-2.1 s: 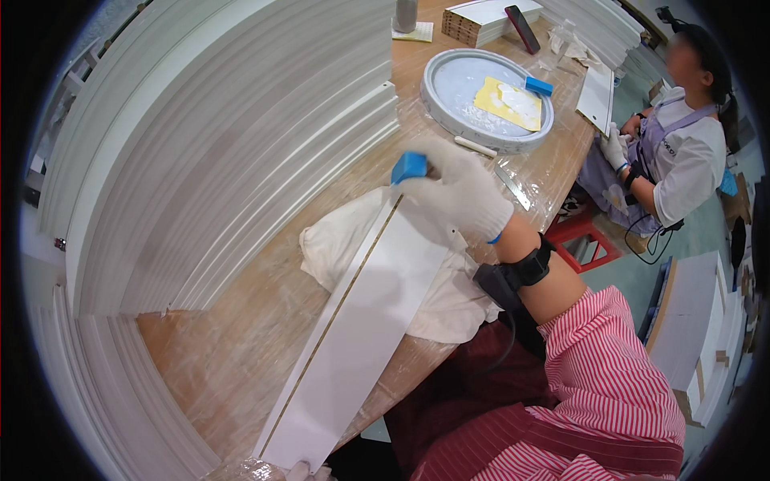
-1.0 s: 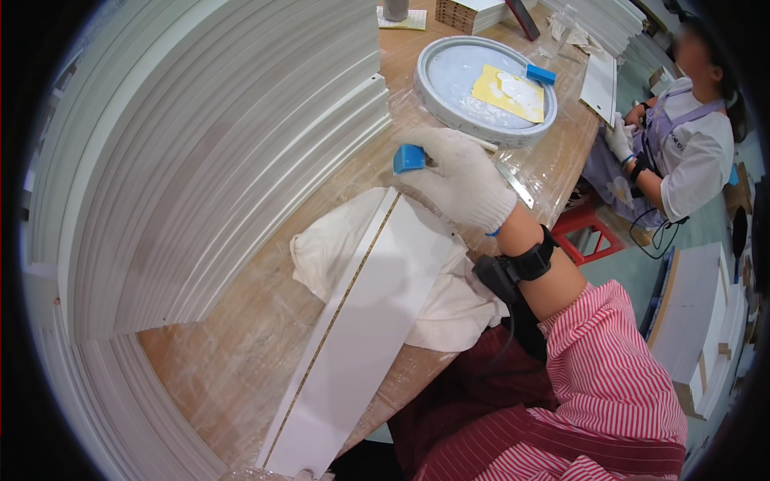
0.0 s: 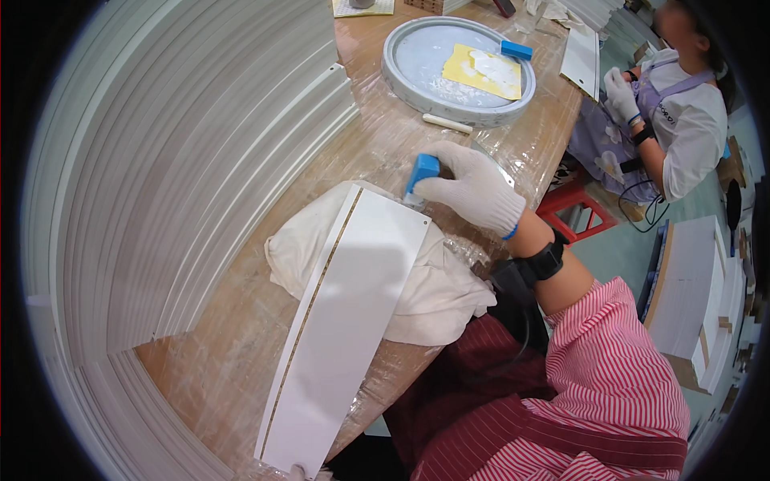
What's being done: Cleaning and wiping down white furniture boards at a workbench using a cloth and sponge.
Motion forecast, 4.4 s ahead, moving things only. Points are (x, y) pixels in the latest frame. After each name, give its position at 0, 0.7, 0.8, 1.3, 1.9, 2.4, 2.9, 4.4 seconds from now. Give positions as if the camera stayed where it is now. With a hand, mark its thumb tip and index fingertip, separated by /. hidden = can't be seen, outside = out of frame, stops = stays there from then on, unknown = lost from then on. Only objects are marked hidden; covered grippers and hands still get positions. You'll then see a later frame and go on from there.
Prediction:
white grooved board: (340, 322) (341, 324) (341, 324) (346, 322) (337, 324) (339, 324) (324, 325) (300, 302)
blue sponge applicator: (422, 174) (387, 163) (396, 168) (428, 182) (448, 187) (452, 192) (445, 200) (392, 268)
left hand: (286, 464)/(306, 462) (287, 465)/(309, 458) (288, 465)/(310, 460) (287, 461)/(307, 458) (284, 466)/(306, 462) (283, 464)/(304, 459) (287, 457)/(294, 450) (275, 438)/(292, 434)
right hand: (418, 188)/(419, 171) (390, 177)/(393, 164) (399, 182)/(402, 170) (427, 200)/(425, 173) (443, 201)/(443, 176) (446, 207)/(448, 180) (446, 214)/(448, 180) (393, 273)/(366, 259)

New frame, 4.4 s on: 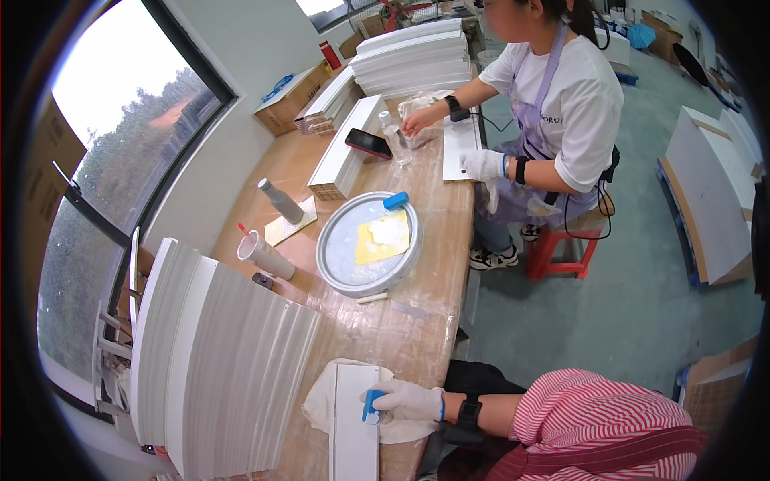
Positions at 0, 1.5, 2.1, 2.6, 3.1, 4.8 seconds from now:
white grooved board: (355, 443) outside outside outside outside outside
blue sponge applicator: (372, 403) outside outside outside outside outside
right hand: (370, 406)/(355, 403) outside outside outside outside outside

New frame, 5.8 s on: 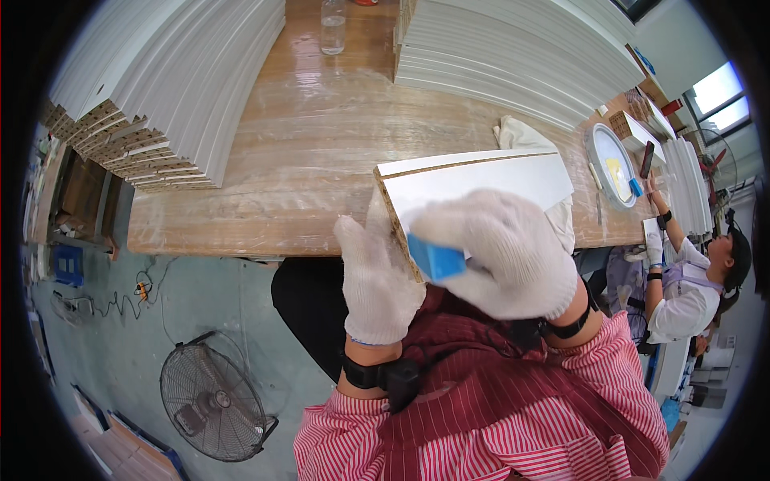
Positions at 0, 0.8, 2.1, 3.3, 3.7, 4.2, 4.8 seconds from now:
white grooved board: (481, 195) (486, 198) (448, 205) (461, 215) (462, 218) stops
blue sponge applicator: (436, 257) (436, 304) (608, 181) (540, 168) (527, 175) (531, 174) (525, 178)
left hand: (441, 237)/(395, 184) (407, 240)/(391, 181) (327, 232)/(314, 219) (355, 226)/(345, 212) (353, 229)/(345, 214) (354, 232)/(344, 216) (348, 231)/(334, 220)
right hand: (437, 268)/(423, 235) (451, 304)/(446, 274) (609, 173)/(612, 170) (552, 168)/(553, 149) (540, 170)/(535, 150) stops

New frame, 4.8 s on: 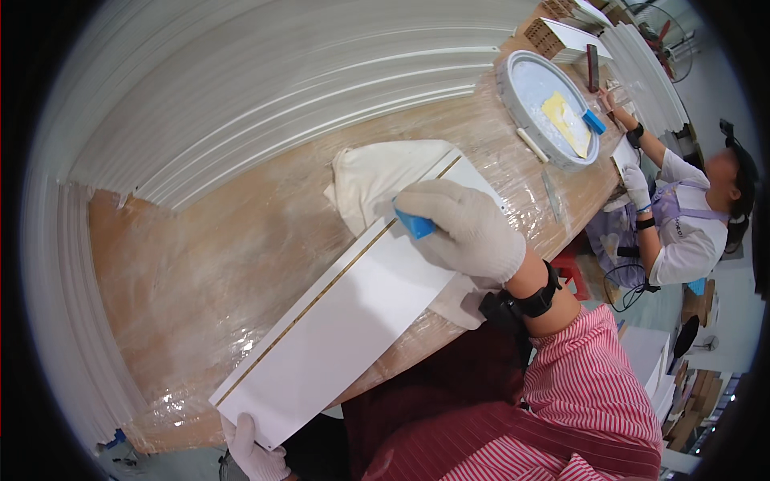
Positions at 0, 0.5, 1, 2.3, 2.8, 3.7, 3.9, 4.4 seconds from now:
white grooved board: (359, 307) (363, 295) (363, 296) (354, 316) (354, 314) (354, 283) (355, 276) (324, 282)
blue sponge applicator: (415, 222) (468, 163) (469, 161) (386, 257) (400, 239) (559, 129) stops
left hand: (242, 417)/(231, 390) (241, 415)/(231, 394) (241, 415)/(231, 394) (252, 420)/(236, 393) (249, 418)/(235, 391) (231, 414)/(229, 395) (234, 404)/(235, 385) (175, 480)/(119, 430)
right hand: (426, 226)/(399, 205) (475, 174)/(465, 142) (473, 174)/(464, 145) (388, 267)/(382, 232) (393, 255)/(392, 221) (502, 173)/(518, 139) (364, 365)/(349, 321) (364, 330)/(312, 312)

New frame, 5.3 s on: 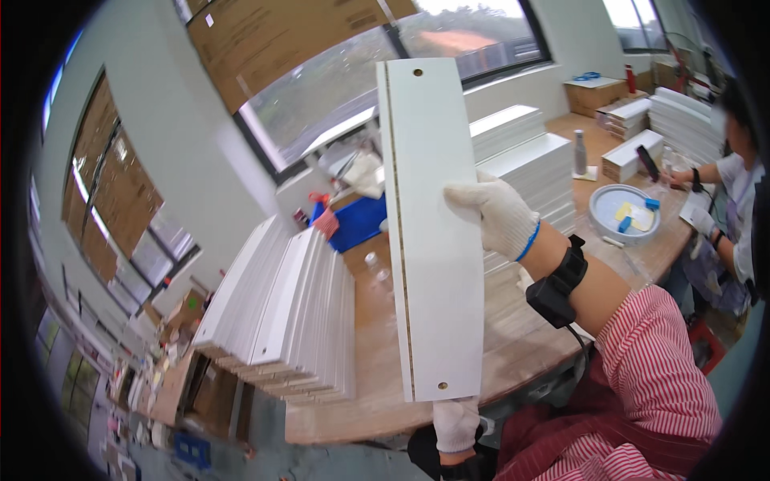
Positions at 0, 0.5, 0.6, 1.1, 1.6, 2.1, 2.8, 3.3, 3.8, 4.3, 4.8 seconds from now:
white grooved board: (433, 228) (305, 275) (288, 277) (280, 289) (275, 296) (287, 275) hidden hidden hidden hidden hidden
white grooved board: (520, 156) (520, 156) (520, 156) (520, 156) (520, 156) (520, 156) (520, 156) (524, 162) (553, 176) (541, 297) (551, 306)
left hand: (461, 394)/(449, 368) (306, 374)/(304, 356) (278, 357)/(278, 342) (260, 353)/(272, 364) (279, 347)/(273, 344) (279, 345)/(262, 331) (402, 230)/(382, 215) (391, 236)/(387, 228) (410, 254)/(419, 253) (422, 375)/(428, 375) (448, 373)/(447, 370)
right hand: (448, 185)/(431, 174) (415, 311)/(408, 300) (438, 326)/(428, 311) (479, 327)/(465, 312) (507, 336)/(494, 325) (509, 350)/(498, 340) (628, 263)/(630, 265) (627, 286)/(627, 286) (627, 307)/(628, 301) (634, 306)/(632, 304) (519, 337)/(512, 330)

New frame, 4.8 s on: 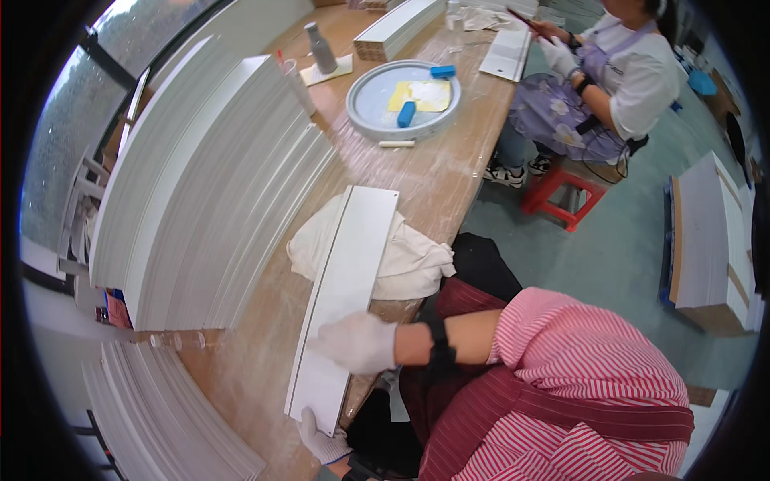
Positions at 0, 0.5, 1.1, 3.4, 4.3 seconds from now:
white grooved board: (344, 301) (351, 311) (347, 320) (352, 319) (355, 321)
left hand: (305, 411)/(304, 400) (312, 418)/(301, 406) (312, 417)/(298, 401) (312, 427)/(299, 418) (304, 413)/(294, 393)
right hand: (334, 350)/(321, 344) (389, 176)/(385, 164) (357, 227)/(353, 219) (368, 207)/(364, 203) (325, 366)/(318, 357)

